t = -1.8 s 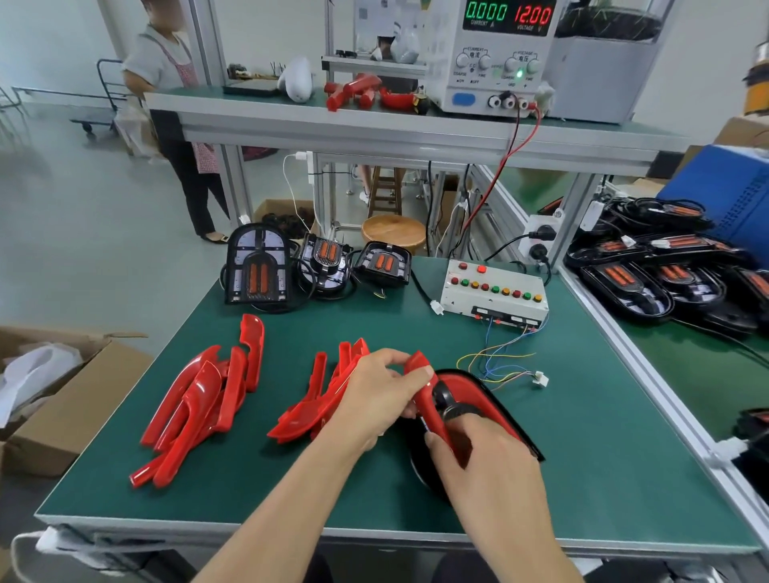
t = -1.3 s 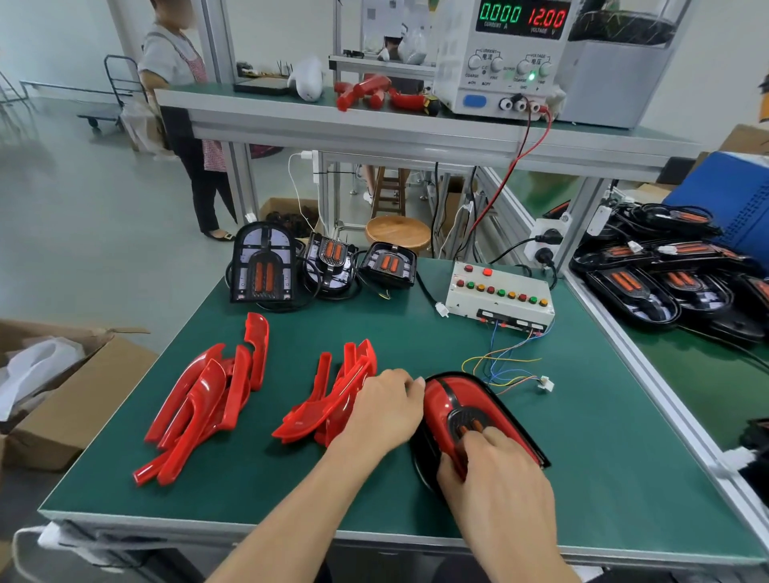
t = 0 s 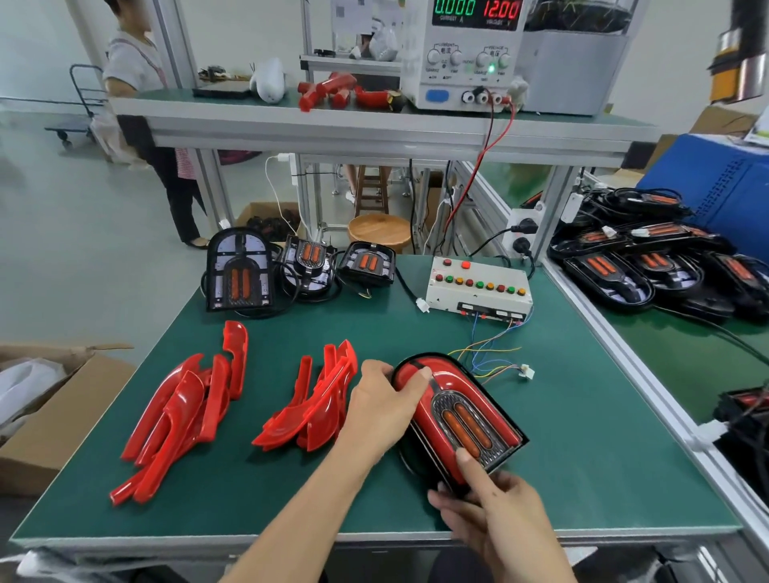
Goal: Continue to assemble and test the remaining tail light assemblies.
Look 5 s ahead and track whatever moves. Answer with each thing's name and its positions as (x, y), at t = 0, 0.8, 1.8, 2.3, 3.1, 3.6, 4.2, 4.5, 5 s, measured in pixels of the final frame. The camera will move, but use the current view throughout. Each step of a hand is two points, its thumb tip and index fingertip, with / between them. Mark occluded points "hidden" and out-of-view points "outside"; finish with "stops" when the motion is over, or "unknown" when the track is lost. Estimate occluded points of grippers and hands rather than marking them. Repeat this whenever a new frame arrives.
black and red tail light assembly: (457, 421) (438, 369) (433, 362) (440, 365) (429, 366) (428, 370) (445, 385) (452, 393) (448, 394)
curved red lens piece: (429, 423) (407, 376) (403, 369) (413, 372) (397, 376) (397, 381) (416, 388) (422, 397) (418, 398)
left hand: (430, 366)/(399, 372) (389, 326)/(395, 329) (389, 321)/(398, 324) (416, 354)/(404, 334) (385, 344)/(395, 333) (388, 348)/(392, 335) (436, 356)/(431, 343) (440, 366)/(435, 352) (440, 362)/(432, 346)
right hand: (454, 452)/(455, 476) (438, 415)/(434, 408) (441, 409)/(431, 403) (450, 413)/(435, 406) (422, 423)/(424, 412) (440, 420)/(422, 435) (416, 315)/(422, 316) (421, 334)/(425, 329) (420, 324)/(426, 329)

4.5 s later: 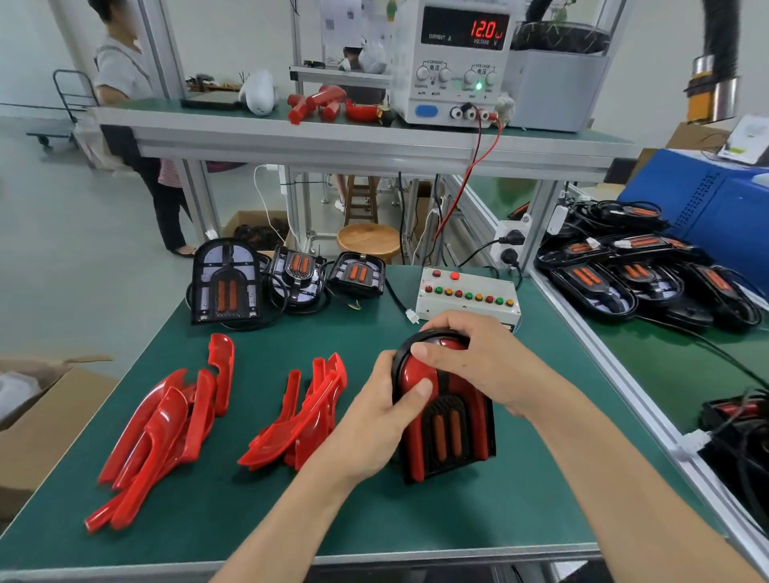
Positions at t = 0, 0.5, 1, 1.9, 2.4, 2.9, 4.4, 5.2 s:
black and red tail light assembly: (443, 408) (439, 408) (446, 398) (471, 386) (487, 400) (542, 460) (527, 470) (527, 470)
curved red lens piece: (413, 411) (410, 412) (411, 395) (435, 374) (455, 380) (537, 426) (520, 431) (520, 431)
white test connector with colored wires: (517, 383) (517, 383) (517, 383) (517, 383) (517, 383) (517, 383) (519, 378) (493, 339)
left hand: (431, 380)/(426, 365) (431, 376)/(423, 360) (426, 391)/(417, 355) (454, 409)/(429, 336) (449, 421)/(450, 362) (398, 406)/(417, 383) (503, 354)/(499, 356) (485, 343)/(493, 341)
right hand: (412, 347)/(416, 342) (411, 337)/(417, 342) (429, 342)/(433, 331) (462, 322)/(466, 320) (502, 339)/(506, 348) (575, 435)/(575, 458) (545, 337)/(527, 338) (515, 351)/(515, 343)

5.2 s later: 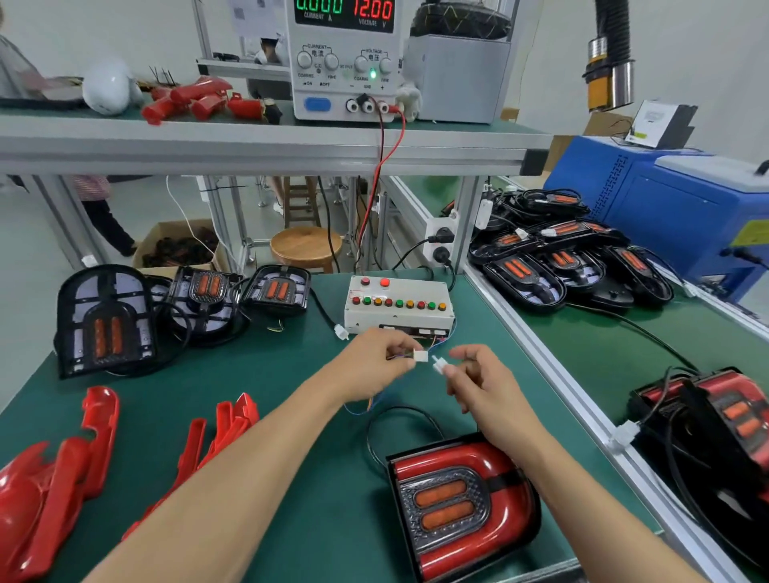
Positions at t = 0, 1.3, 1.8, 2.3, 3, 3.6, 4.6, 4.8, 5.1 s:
black and red tail light assembly: (464, 504) (464, 504) (464, 504) (464, 504) (498, 506) (468, 403) (448, 407) stops
curved red lens piece: (454, 459) (454, 459) (454, 459) (454, 459) (501, 463) (497, 411) (474, 414) stops
white test connector with colored wires: (419, 356) (412, 387) (410, 389) (413, 399) (417, 417) (411, 406) hidden hidden hidden
left hand: (413, 359)/(422, 356) (411, 391)/(414, 385) (408, 393)/(413, 387) (408, 402)/(407, 395) (407, 416)/(409, 409) (396, 412)/(413, 389) (343, 318)/(351, 306) (350, 327)/(366, 303) (350, 322)/(366, 300)
right hand: (443, 366)/(442, 357) (415, 389)/(422, 392) (413, 391)/(421, 393) (457, 423)/(454, 398) (530, 489)/(511, 478) (469, 422)/(470, 434) (461, 465)/(466, 440) stops

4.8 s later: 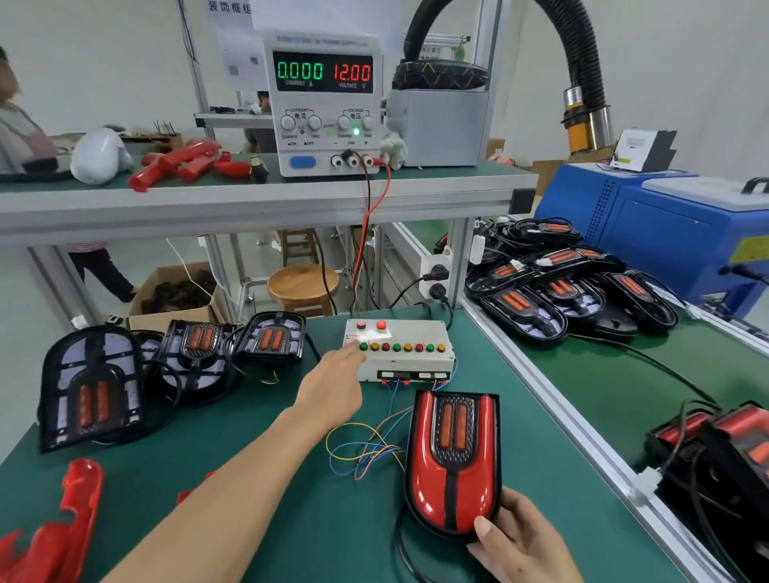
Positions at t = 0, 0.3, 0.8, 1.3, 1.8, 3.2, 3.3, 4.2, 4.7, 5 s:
black and red tail light assembly: (453, 463) (453, 460) (453, 459) (454, 461) (454, 460) (455, 458) (456, 459) (459, 457) (470, 454) (493, 447)
curved red lens piece: (483, 470) (482, 467) (483, 470) (484, 472) (486, 472) (487, 469) (489, 470) (489, 467) (501, 466) (522, 465)
left hand: (347, 377)/(362, 350) (347, 372)/(362, 347) (344, 374)/(360, 347) (350, 375)/(368, 340) (364, 378)/(376, 340) (379, 374)/(397, 339) (391, 372)/(408, 339) (397, 377)/(431, 338) (417, 371)/(425, 371) (432, 456)/(416, 453)
right hand: (472, 529)/(473, 498) (476, 527)/(475, 495) (476, 526)/(476, 496) (478, 529)/(475, 498) (477, 529)/(477, 498) (479, 529)/(476, 496) (476, 527)/(476, 494) (481, 530)/(478, 497) (485, 530)/(483, 494) (511, 529)/(496, 494)

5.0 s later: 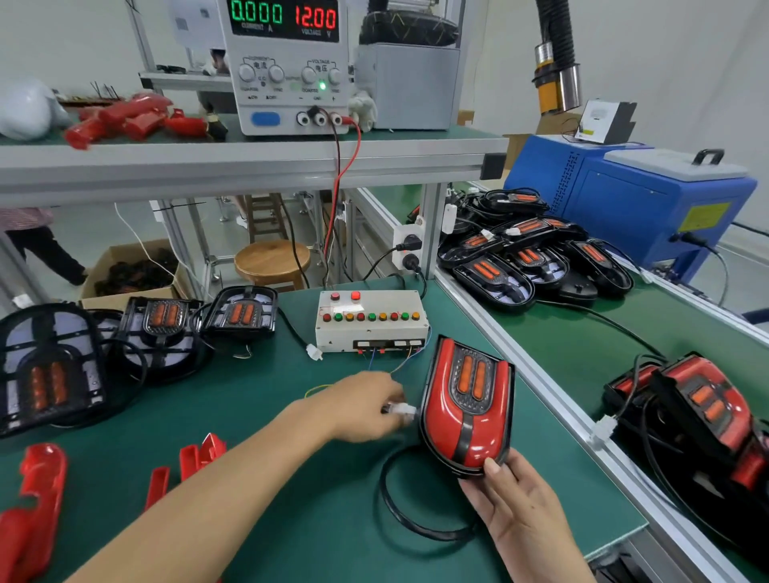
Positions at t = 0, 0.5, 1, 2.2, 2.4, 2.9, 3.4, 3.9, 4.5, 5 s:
black and red tail light assembly: (466, 404) (463, 412) (467, 410) (473, 410) (468, 414) (448, 427) (462, 422) stops
curved red lens piece: (494, 416) (494, 424) (497, 418) (502, 421) (498, 426) (475, 439) (481, 433) stops
white test connector with colored wires: (400, 410) (387, 444) (391, 430) (389, 441) (392, 449) (387, 448) (390, 446) (381, 447) (383, 446) (385, 453)
left hand: (408, 417)/(393, 416) (395, 469)/(394, 445) (383, 334)/(398, 310) (396, 452)/(399, 429) (390, 444)/(398, 437) (380, 446)/(385, 440) (384, 446)/(387, 438) (384, 453)/(376, 439) (379, 448)/(373, 437) (385, 453)/(362, 449)
right hand: (483, 476)/(469, 447) (481, 483)/(474, 449) (481, 492)/(473, 456) (488, 476)/(480, 449) (482, 468)/(475, 449) (468, 463)/(466, 446) (411, 473)/(420, 439) (378, 454)/(400, 447) (387, 455)/(404, 452) (382, 450)/(401, 461)

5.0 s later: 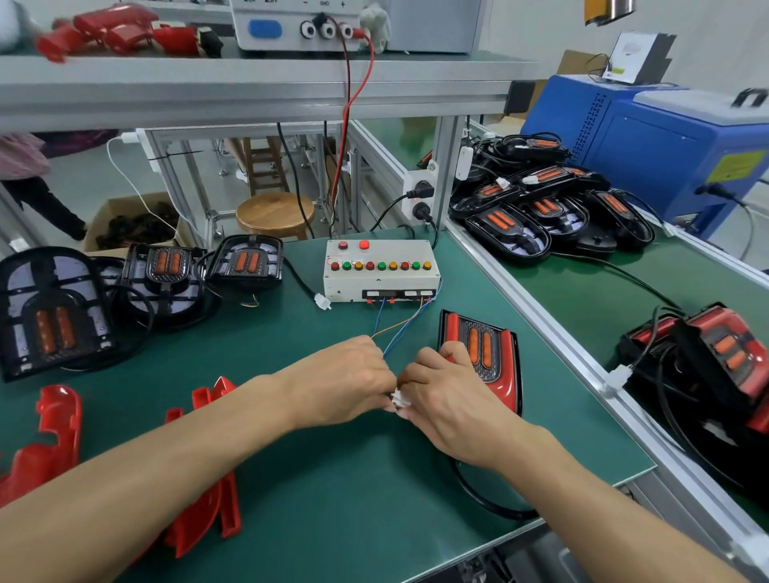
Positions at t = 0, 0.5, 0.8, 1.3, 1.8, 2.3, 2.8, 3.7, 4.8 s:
black and red tail light assembly: (483, 363) (483, 363) (483, 363) (477, 365) (477, 364) (483, 373) (509, 371) (503, 353) (524, 353)
curved red lens piece: (507, 373) (507, 373) (507, 373) (514, 364) (514, 363) (521, 373) (552, 374) (550, 352) (568, 356)
left hand: (398, 398)/(375, 394) (399, 417)/(382, 392) (386, 311)/(381, 321) (413, 291)/(413, 286) (405, 295)/(416, 284) (396, 287)/(421, 282) (369, 296)/(384, 298) (402, 302)/(407, 300) (398, 298)/(408, 292)
right hand: (395, 395)/(414, 405) (400, 424)/(408, 395) (526, 388)/(532, 391) (492, 379)/(486, 400) (505, 384)/(484, 397) (509, 388)/(487, 399) (538, 395)/(512, 399) (532, 394)/(506, 374) (553, 397)/(524, 383)

